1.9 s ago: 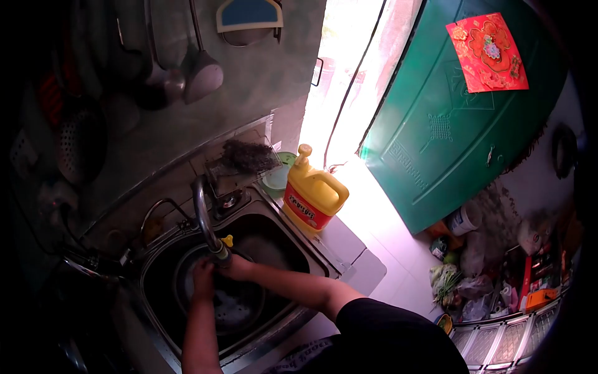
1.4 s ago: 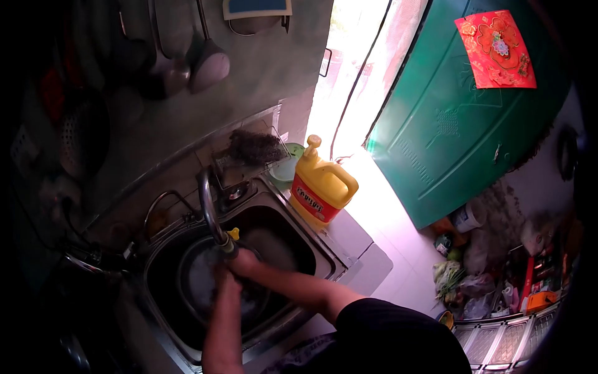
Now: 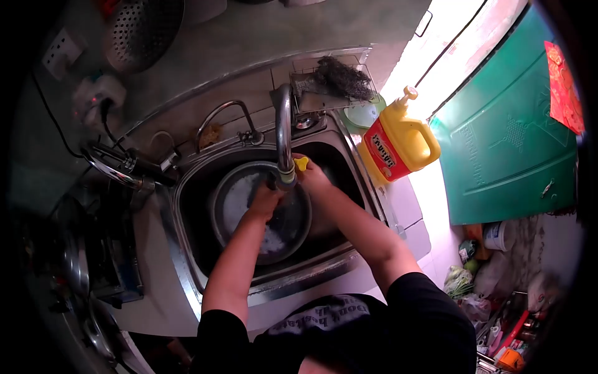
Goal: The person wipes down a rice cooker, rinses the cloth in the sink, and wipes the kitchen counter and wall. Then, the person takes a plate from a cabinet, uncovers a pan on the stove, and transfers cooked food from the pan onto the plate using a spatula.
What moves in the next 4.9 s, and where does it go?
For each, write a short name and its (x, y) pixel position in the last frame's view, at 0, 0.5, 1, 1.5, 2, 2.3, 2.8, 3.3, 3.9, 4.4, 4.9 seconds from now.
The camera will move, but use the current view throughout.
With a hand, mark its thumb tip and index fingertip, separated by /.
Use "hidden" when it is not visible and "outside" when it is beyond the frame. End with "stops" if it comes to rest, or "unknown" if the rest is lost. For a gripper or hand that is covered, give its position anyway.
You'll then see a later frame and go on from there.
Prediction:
grey cleaning cloth: (274, 186) (282, 220) (283, 248) (281, 255) (268, 243) (273, 260) (269, 316) (228, 329) (180, 255) (167, 299) (193, 299)
left hand: (289, 189)/(286, 183) (293, 216)/(290, 215) (297, 252)/(299, 246) (277, 249)/(274, 243) (273, 254)/(265, 240) (285, 269)/(274, 253) (284, 312)/(253, 301) (215, 326)/(197, 319) (205, 356)/(195, 351) (215, 364)/(206, 359) (209, 354)/(203, 347)
right hand: (293, 165)/(289, 154) (324, 142)/(325, 119) (288, 249)/(266, 233) (276, 266)/(277, 265) (299, 247)/(299, 234) (286, 256)/(286, 245) (269, 321)/(263, 312) (221, 315)/(200, 300) (178, 252)/(182, 231) (162, 318)/(150, 300) (197, 310)/(191, 289)

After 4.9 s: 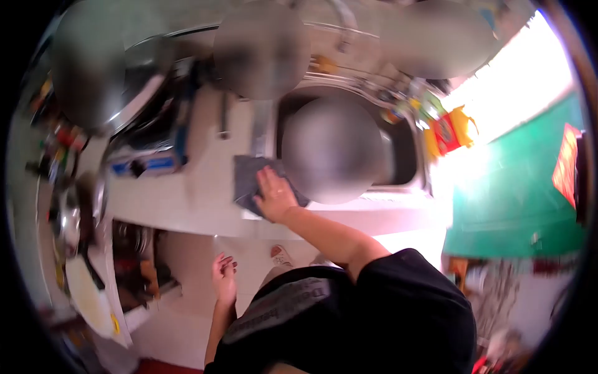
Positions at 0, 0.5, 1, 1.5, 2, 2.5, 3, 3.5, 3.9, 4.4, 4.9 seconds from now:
grey cleaning cloth: (259, 183) (378, 210) (439, 190) (420, 208) (327, 207) (266, 206) (140, 208) (262, 167) (200, 183) (148, 164) (164, 178)
left hand: (229, 264)/(223, 254) (268, 249)/(264, 239) (300, 249)/(295, 238) (285, 247)/(279, 237) (296, 242)/(292, 229) (266, 217)/(254, 201) (140, 208)/(134, 205) (269, 171)/(268, 164) (182, 189)/(188, 180) (161, 157)/(144, 154) (177, 174)/(164, 171)
right hand: (256, 197)/(263, 172) (364, 211)/(371, 188) (437, 193)/(445, 183) (406, 216)/(417, 198) (308, 222)/(302, 200) (326, 190)/(329, 171) (321, 197)/(322, 180) stops

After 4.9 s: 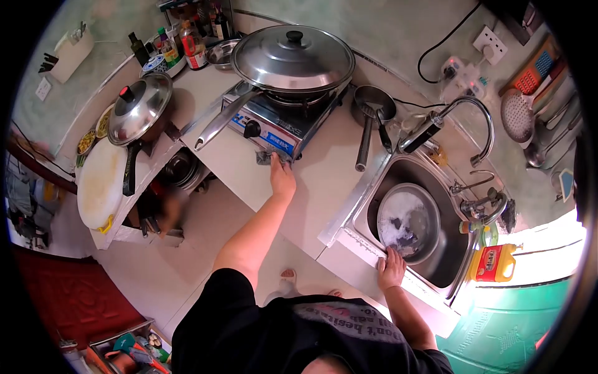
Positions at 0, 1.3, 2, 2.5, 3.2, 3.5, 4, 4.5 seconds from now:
grey cleaning cloth: (271, 157) (272, 195) (273, 194) (273, 193) (274, 193) (273, 194) hidden hidden
left hand: (286, 163)/(274, 152) (277, 215)/(275, 196) stops

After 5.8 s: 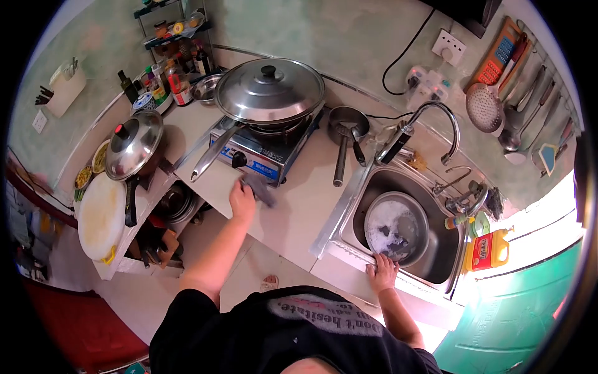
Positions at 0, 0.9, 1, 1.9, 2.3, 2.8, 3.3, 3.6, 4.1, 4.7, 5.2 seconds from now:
grey cleaning cloth: (257, 189) (287, 142) (289, 142) (314, 120) (300, 139) (287, 154) (239, 141) (225, 129) (201, 144) (242, 189) (342, 234)
left hand: (246, 185)/(245, 176) (303, 151)/(302, 134) (304, 150)/(304, 133) (315, 132)/(315, 117) (304, 149)/(303, 133) (286, 163)/(280, 146) (236, 146)/(232, 134) (228, 135)/(225, 123) (197, 154)/(195, 151) (244, 209)/(243, 194) (339, 243)/(347, 228)

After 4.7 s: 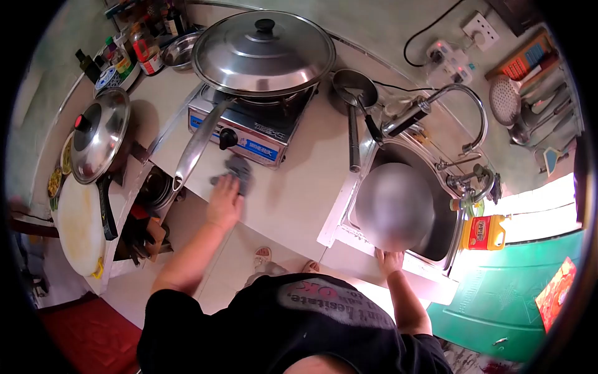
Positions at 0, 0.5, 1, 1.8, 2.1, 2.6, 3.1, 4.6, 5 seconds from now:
grey cleaning cloth: (235, 174) (353, 220) (365, 225) (355, 239) (386, 252) (445, 277) (461, 259) (427, 207) (427, 207)
left hand: (239, 198)/(235, 180) (350, 230)/(358, 213) (363, 239)/(369, 227) (332, 255)/(337, 240) (323, 262)/(330, 251) (327, 258)/(334, 249) (384, 267)/(388, 258) (426, 195)/(421, 197) (431, 198)/(425, 193)
right hand: (379, 247)/(384, 240) (380, 247)/(387, 238) (381, 248)/(392, 235) (348, 260)/(348, 242) (380, 268)/(384, 253) (438, 282)/(446, 277) (455, 265)/(462, 258) (443, 200)/(439, 199) (437, 201)/(433, 198)

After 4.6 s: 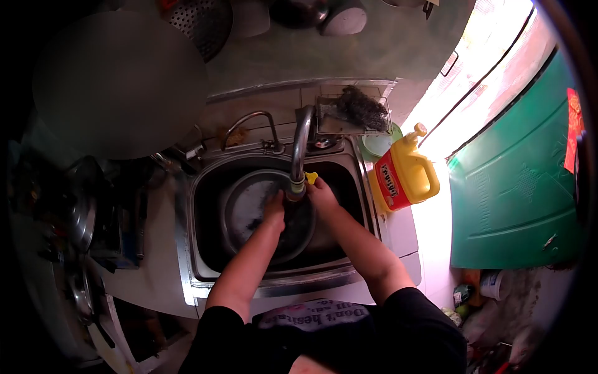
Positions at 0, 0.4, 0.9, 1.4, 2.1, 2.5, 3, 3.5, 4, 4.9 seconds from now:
grey cleaning cloth: (291, 203) (287, 205) (275, 199) (294, 212) (294, 212) (300, 210) (286, 237) (291, 250) (286, 257) (274, 286)
left hand: (280, 191)/(285, 192) (283, 193)/(278, 189) (257, 189)/(255, 188) (283, 192)/(289, 193) (305, 212)/(304, 209) (306, 201)/(305, 202) (293, 227)/(295, 227) (291, 240)/(291, 239) (283, 247)/(283, 241) (259, 293)/(254, 287)
right hand: (302, 182)/(301, 182) (294, 190)/(292, 187) (296, 198)/(299, 192) (291, 191)/(290, 189) (285, 188)/(280, 188) (328, 159)/(341, 146) (314, 226)/(301, 208) (292, 241)/(289, 233) (278, 266)/(281, 266) (285, 279)/(285, 273)

